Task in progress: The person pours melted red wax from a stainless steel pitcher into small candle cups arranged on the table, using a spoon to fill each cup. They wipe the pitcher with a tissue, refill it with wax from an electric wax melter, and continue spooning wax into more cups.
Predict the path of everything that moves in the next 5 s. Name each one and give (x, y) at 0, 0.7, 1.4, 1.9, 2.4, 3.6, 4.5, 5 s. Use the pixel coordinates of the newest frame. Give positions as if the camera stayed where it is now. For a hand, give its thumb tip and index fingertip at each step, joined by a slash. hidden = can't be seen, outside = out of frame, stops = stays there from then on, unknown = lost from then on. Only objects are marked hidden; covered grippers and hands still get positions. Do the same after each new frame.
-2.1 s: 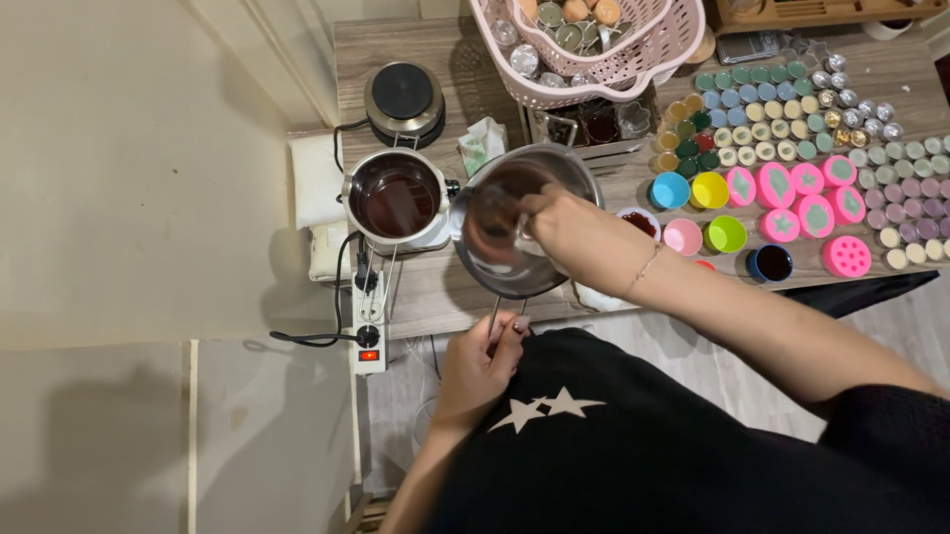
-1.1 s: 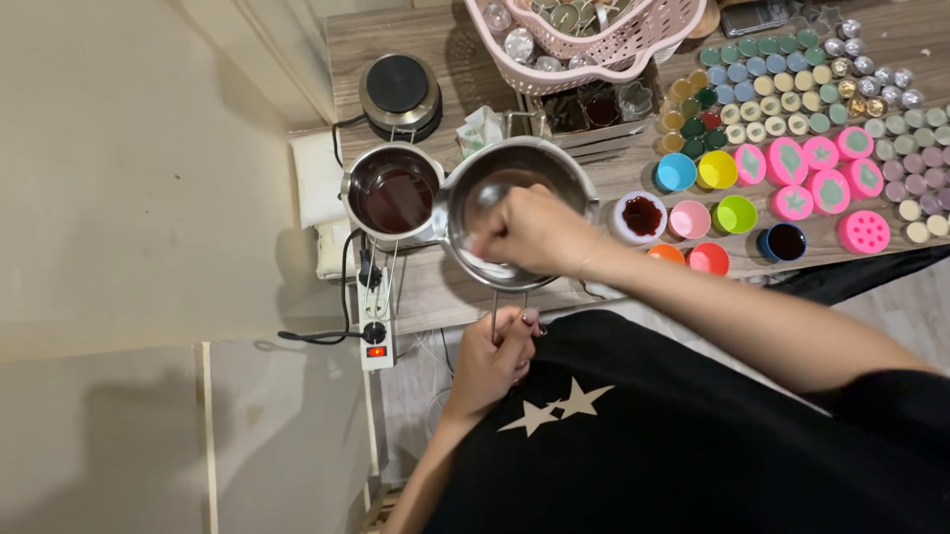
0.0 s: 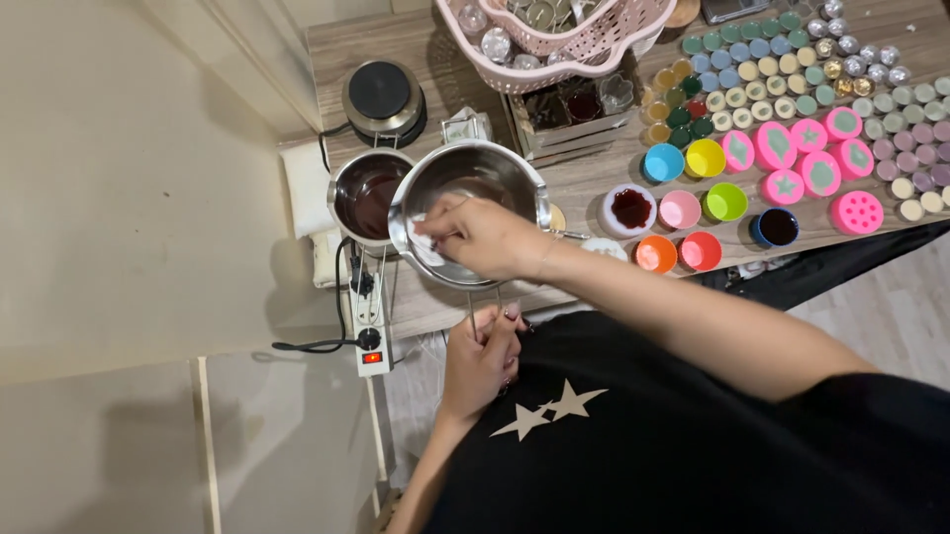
empty steel pitcher: (469, 212) (484, 199) (482, 206) (511, 215) (528, 219) (517, 218) (499, 159) hidden
white tissue: (425, 243) (433, 182) (485, 261) hidden hidden (540, 226) (723, 318) hidden
left hand: (511, 309)/(519, 336) (517, 305)/(529, 316) (506, 304)/(515, 331) (528, 309)/(530, 338) (533, 320)/(536, 340) (519, 314)/(523, 329) (481, 276)/(480, 285) unknown
right hand: (445, 249)/(415, 237) (439, 211)/(433, 174) (487, 254)/(484, 256) (548, 205)/(539, 194) (498, 240)/(500, 229) (558, 247)/(532, 244) (722, 322)/(717, 325) (712, 295)/(720, 303)

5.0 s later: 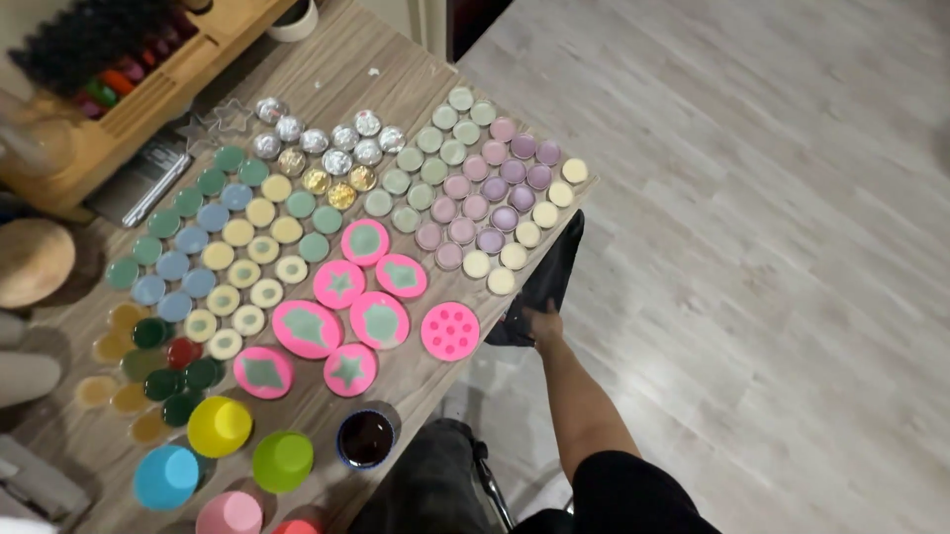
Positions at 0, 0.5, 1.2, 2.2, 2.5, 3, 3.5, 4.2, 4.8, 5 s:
right hand: (526, 327)/(542, 321) (524, 397)/(542, 379) outside outside outside outside outside outside outside outside

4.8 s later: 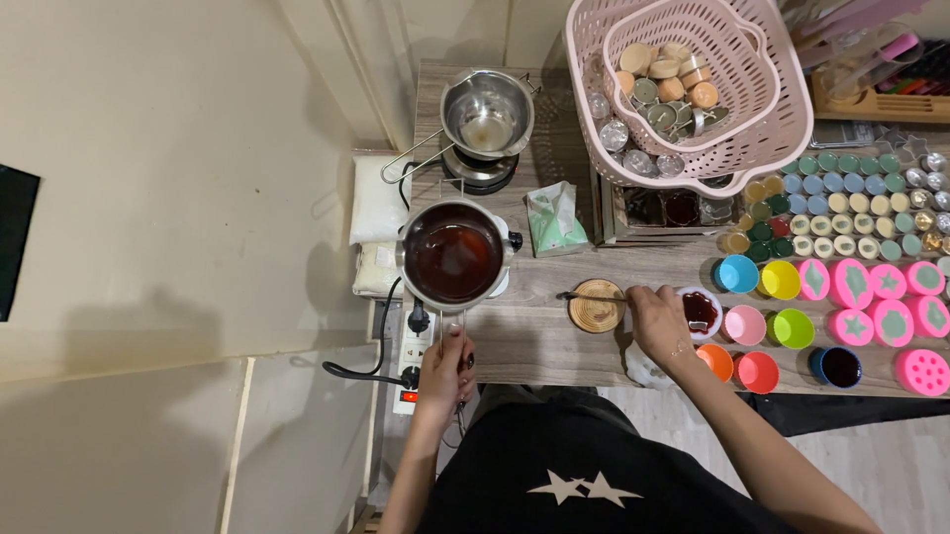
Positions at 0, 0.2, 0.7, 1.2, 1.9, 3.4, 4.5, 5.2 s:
steel pitcher with red wax: (453, 254) (464, 254) (448, 269) (522, 276) (746, 283) (614, 265) outside outside
metal spoon: (594, 298) (597, 292) (603, 308) (701, 303) (930, 360) outside outside outside
left hand: (450, 327)/(463, 360) (452, 329)/(454, 363) (448, 356)/(454, 373) (510, 365)/(509, 386) (773, 381)/(767, 413) (615, 363)/(611, 377) outside outside
right hand: (636, 306)/(629, 298) (637, 300)/(636, 297) (658, 315)/(652, 314) (756, 338)/(740, 333) outside outside outside outside

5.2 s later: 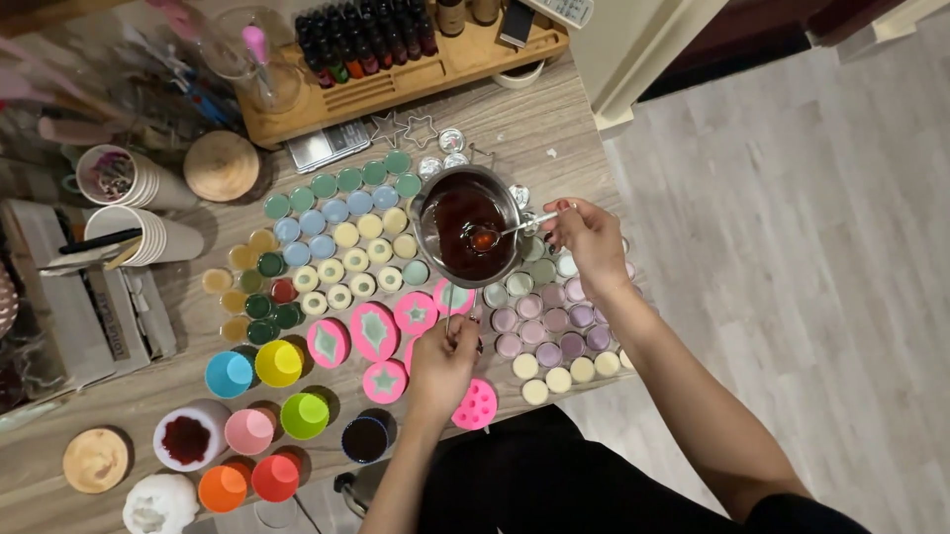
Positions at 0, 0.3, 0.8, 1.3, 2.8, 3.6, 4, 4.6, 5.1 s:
steel pitcher with red wax: (468, 224) (456, 224) (430, 226) (450, 220) (444, 228) (435, 231) (418, 233) (448, 224) (423, 233)
metal spoon: (515, 228) (517, 223) (556, 212) (544, 208) (533, 214) (537, 219) (537, 212) (499, 237) (532, 215)
left hand: (473, 323)/(473, 348) (466, 318)/(468, 342) (447, 314)/(451, 344) (463, 311)/(465, 338) (458, 316)/(461, 342) (449, 317)/(452, 344) (436, 317)/(440, 344) (458, 315)/(462, 335) (440, 319)/(445, 342)
right hand: (562, 207)/(547, 210) (567, 205)/(552, 207) (602, 200)/(587, 202) (598, 195)/(581, 196) (583, 201)/(567, 202) (581, 210)/(567, 209) (574, 210)/(561, 208) (533, 223)/(519, 222) (577, 208)/(563, 208)

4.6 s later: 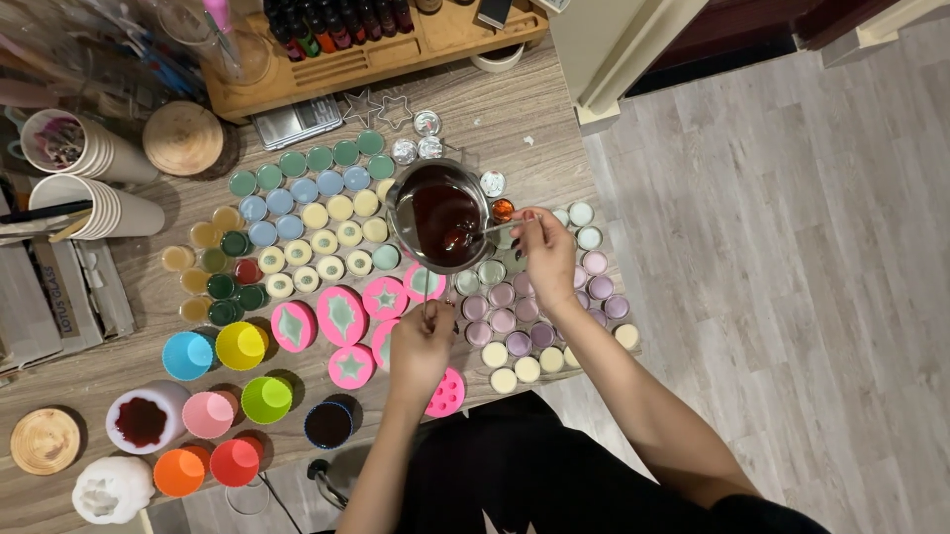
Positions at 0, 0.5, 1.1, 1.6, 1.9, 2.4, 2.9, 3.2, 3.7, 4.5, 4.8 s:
steel pitcher with red wax: (441, 214) (414, 221) (436, 223) (453, 221) (436, 221) (416, 222) (436, 215) (436, 210) (411, 213) (421, 210) (427, 209)
metal spoon: (491, 230) (526, 210) (524, 215) (500, 232) (522, 218) (531, 209) (478, 215) (475, 223) (507, 202) (486, 206) (479, 214)
left hand: (447, 308)/(450, 328) (427, 311)/(431, 334) (441, 313)/(442, 340) (458, 314)/(457, 337) (444, 312)/(445, 336) (429, 311)/(431, 337) (443, 305)/(446, 329) (444, 303)/(448, 322) (431, 301)/(432, 329) (434, 299)/(437, 323) (440, 298)/(443, 324)
right hand: (527, 218)/(513, 216) (572, 205)/(558, 203) (570, 205)/(555, 205) (545, 223)/(531, 220) (570, 212)/(557, 209) (571, 210)/(559, 207) (520, 203)/(505, 201) (520, 210)/(504, 209) (553, 195)/(538, 193) (533, 191)/(518, 192) (513, 205)/(499, 204)

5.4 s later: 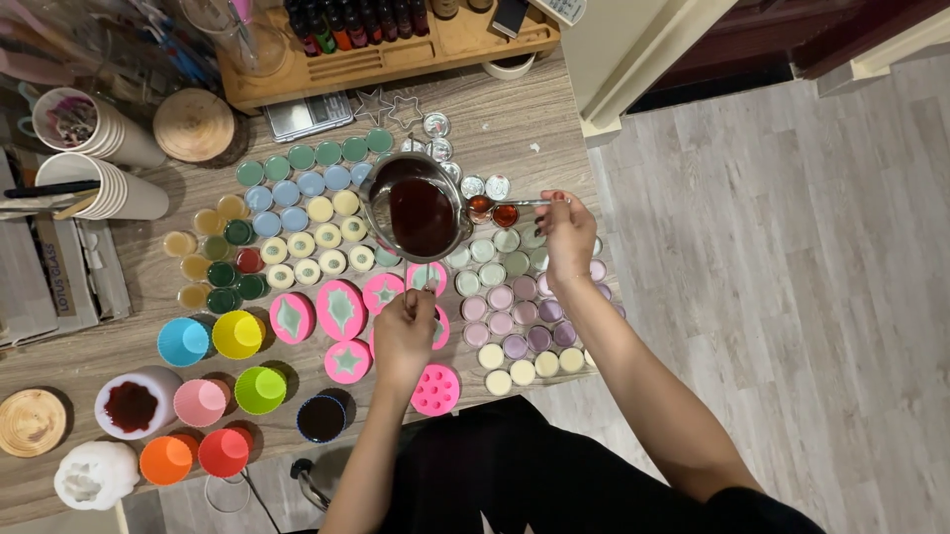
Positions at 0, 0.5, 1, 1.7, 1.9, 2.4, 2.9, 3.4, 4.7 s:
metal spoon: (511, 203) (511, 198) (479, 209) (515, 199) (512, 195) (470, 214) (509, 199) stops
right hand: (554, 196)/(540, 196) (554, 189)/(539, 189) (523, 198)/(509, 197) (557, 195)/(542, 194) (559, 189)/(542, 188) (513, 200)/(498, 199) (554, 191)/(539, 190) (561, 188)/(545, 187) (551, 196)/(536, 193)

